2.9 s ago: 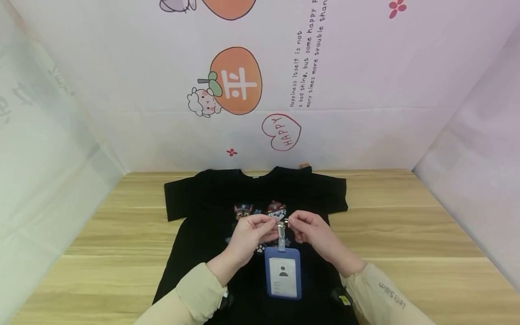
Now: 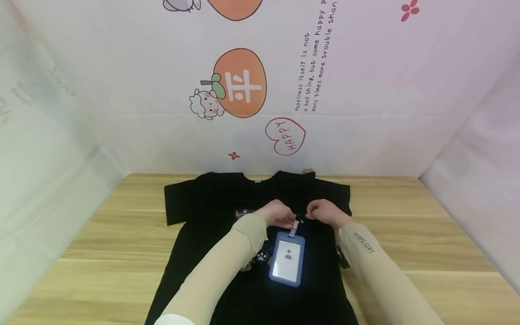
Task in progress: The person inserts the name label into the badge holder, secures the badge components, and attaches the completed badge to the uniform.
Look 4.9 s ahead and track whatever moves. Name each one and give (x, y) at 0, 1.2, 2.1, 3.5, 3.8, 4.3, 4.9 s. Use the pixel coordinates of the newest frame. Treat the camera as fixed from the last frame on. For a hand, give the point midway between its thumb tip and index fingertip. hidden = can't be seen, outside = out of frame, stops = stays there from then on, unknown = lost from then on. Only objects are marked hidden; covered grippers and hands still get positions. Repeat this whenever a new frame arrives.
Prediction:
blue badge holder with metal clip and pin: (287, 258) (290, 257) (289, 255) (279, 247) stops
right hand: (313, 217) (313, 219) (310, 217) (305, 214) (303, 207) (304, 212) (310, 207)

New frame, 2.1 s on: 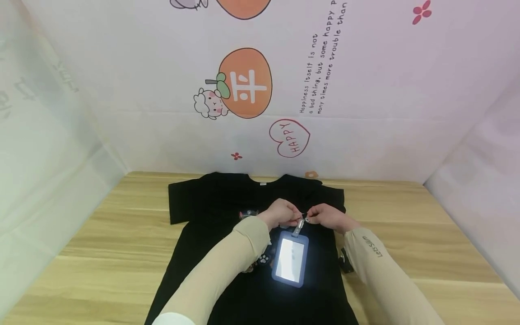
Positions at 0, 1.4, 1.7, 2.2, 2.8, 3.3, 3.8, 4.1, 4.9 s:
blue badge holder with metal clip and pin: (290, 258) (280, 250) (280, 250) (280, 250) (281, 250) (283, 253) (283, 254) (285, 253) (287, 252)
left hand: (306, 217) (302, 214) (301, 212) (302, 214) (302, 212) (303, 214) (299, 205) (302, 210) (302, 209)
right hand: (312, 221) (308, 217) (306, 210) (306, 216) (313, 210) (310, 219) (310, 218) stops

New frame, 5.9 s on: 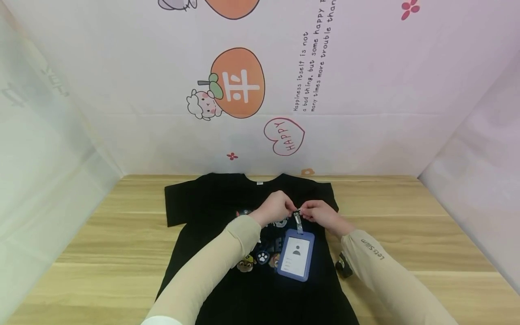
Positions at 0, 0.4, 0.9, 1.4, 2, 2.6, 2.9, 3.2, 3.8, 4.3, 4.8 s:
left hand: (298, 212) (298, 213) (298, 214) (298, 212) (295, 207) (269, 202) (241, 200) (221, 205) (213, 219) stops
right hand: (306, 212) (306, 213) (306, 213) (306, 214) (308, 216) (317, 209) (322, 202) (321, 204) (315, 212) (323, 215) unknown

